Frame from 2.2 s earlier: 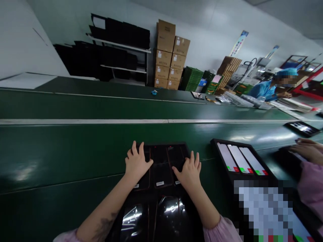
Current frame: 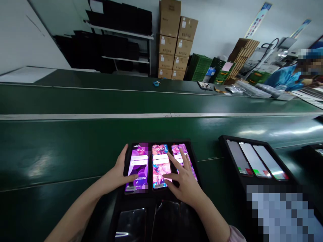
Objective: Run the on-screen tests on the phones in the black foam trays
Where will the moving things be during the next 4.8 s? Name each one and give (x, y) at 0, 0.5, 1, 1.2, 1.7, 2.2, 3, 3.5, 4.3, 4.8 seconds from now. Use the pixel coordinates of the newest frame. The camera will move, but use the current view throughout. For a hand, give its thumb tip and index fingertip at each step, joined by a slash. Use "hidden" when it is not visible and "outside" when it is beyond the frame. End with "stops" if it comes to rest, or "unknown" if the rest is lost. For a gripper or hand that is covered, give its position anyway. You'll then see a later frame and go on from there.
black foam tray holding six phones: (158, 198) (158, 198) (156, 182) (154, 173) stops
left hand: (139, 169)/(125, 144) (125, 151)/(117, 139) (105, 199)/(98, 182) (115, 189)/(106, 171) (138, 195)/(123, 169) (139, 194)/(126, 170) (165, 190)/(161, 170) (161, 204)/(153, 182) (110, 228)/(104, 194) (115, 173)/(110, 156)
right hand: (166, 175)/(160, 173) (189, 168)/(187, 161) (197, 185)/(198, 171) (190, 174)/(190, 163) (170, 217)/(188, 192) (170, 210)/(186, 191) (184, 209)/(202, 185) (197, 217)/(197, 202) (194, 217)/(187, 207) (182, 190)/(180, 174)

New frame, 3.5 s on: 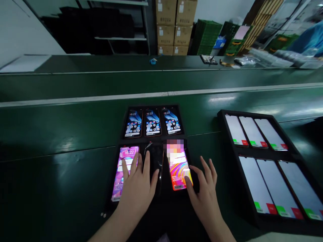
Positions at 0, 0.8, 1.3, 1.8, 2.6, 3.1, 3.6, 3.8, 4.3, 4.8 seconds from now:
black foam tray holding six phones: (151, 144) (151, 144) (151, 144) (155, 168) (153, 163) stops
left hand: (154, 165)/(148, 150) (113, 180)/(107, 158) (114, 142)/(111, 130) unknown
right hand: (186, 176)/(188, 166) (184, 177)/(179, 170) (174, 156)/(174, 145) (191, 172)/(193, 154) (155, 138)/(151, 135) (151, 142)/(148, 138) (152, 141)/(149, 136) (156, 136)/(154, 134) (157, 136)/(154, 134) (151, 143)/(149, 134)

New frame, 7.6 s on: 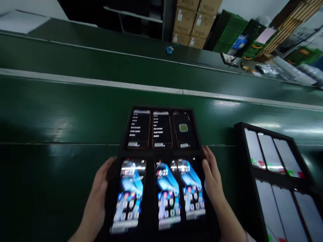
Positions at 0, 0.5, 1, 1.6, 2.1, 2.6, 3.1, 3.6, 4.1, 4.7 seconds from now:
black foam tray holding six phones: (160, 160) (161, 152) stops
left hand: (113, 169)/(114, 154) (117, 204)/(106, 167) (126, 198)/(114, 163) (123, 190)/(110, 158) (120, 179)/(111, 151) (134, 176)/(117, 148) (136, 175)/(118, 148) (125, 171)/(113, 148) (128, 170)/(116, 149) (137, 176)/(116, 146)
right hand: (204, 158)/(204, 144) (176, 218)/(167, 218) (185, 202)/(172, 194) (177, 208)/(170, 213) (174, 200)/(163, 188) (176, 191)/(168, 183) (177, 189)/(169, 182) (165, 195)/(159, 183) (181, 194)/(171, 184) (181, 196)/(171, 185)

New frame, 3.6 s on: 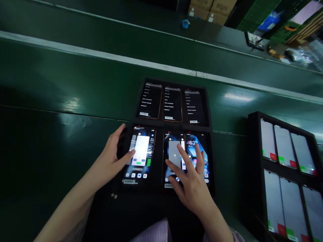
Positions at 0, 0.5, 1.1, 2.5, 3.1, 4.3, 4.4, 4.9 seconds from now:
left hand: (134, 145)/(123, 124) (137, 145)/(126, 125) (145, 152)/(126, 122) (134, 140)/(121, 122) (134, 140)/(120, 123) (131, 138)/(124, 124) stops
right hand: (172, 172)/(166, 161) (188, 172)/(180, 162) (188, 173)/(180, 163) (212, 176)/(202, 170) (210, 178)/(200, 175) (205, 170)/(200, 159) (202, 171)/(197, 160) (205, 168)/(201, 154)

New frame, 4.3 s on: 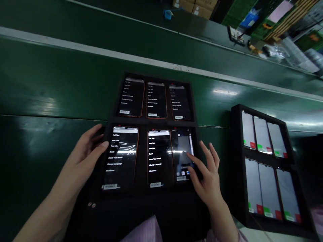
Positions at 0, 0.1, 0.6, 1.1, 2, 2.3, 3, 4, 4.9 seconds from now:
black foam tray holding six phones: (154, 129) (154, 129) (154, 129) (153, 131) (152, 148) (152, 148) (152, 147) (152, 162) (152, 162)
left hand: (109, 139)/(101, 123) (109, 139)/(101, 124) (109, 138)/(102, 124) (106, 139)/(100, 124) (109, 160)/(103, 140) (111, 157)/(104, 137) (108, 136)/(106, 119) (112, 112)/(111, 97) (113, 108)/(110, 96)
right hand: (191, 165)/(186, 154) (188, 166)/(182, 155) (190, 163)/(186, 149) (197, 157)/(201, 139) (171, 175)/(165, 163) (166, 173)/(162, 161) (201, 143)/(198, 132) (161, 120)/(155, 116) (177, 116)/(170, 112)

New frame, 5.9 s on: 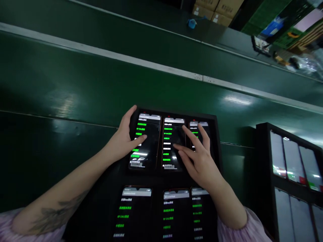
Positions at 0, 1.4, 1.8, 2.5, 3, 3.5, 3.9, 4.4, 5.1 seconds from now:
right hand: (180, 150)/(172, 145) (214, 159)/(203, 153) (217, 162)/(204, 159) (213, 126)/(202, 125) (198, 127)/(189, 125) (203, 160)/(192, 151) (207, 179)/(195, 169) (218, 179)/(205, 170) (221, 160)/(210, 153)

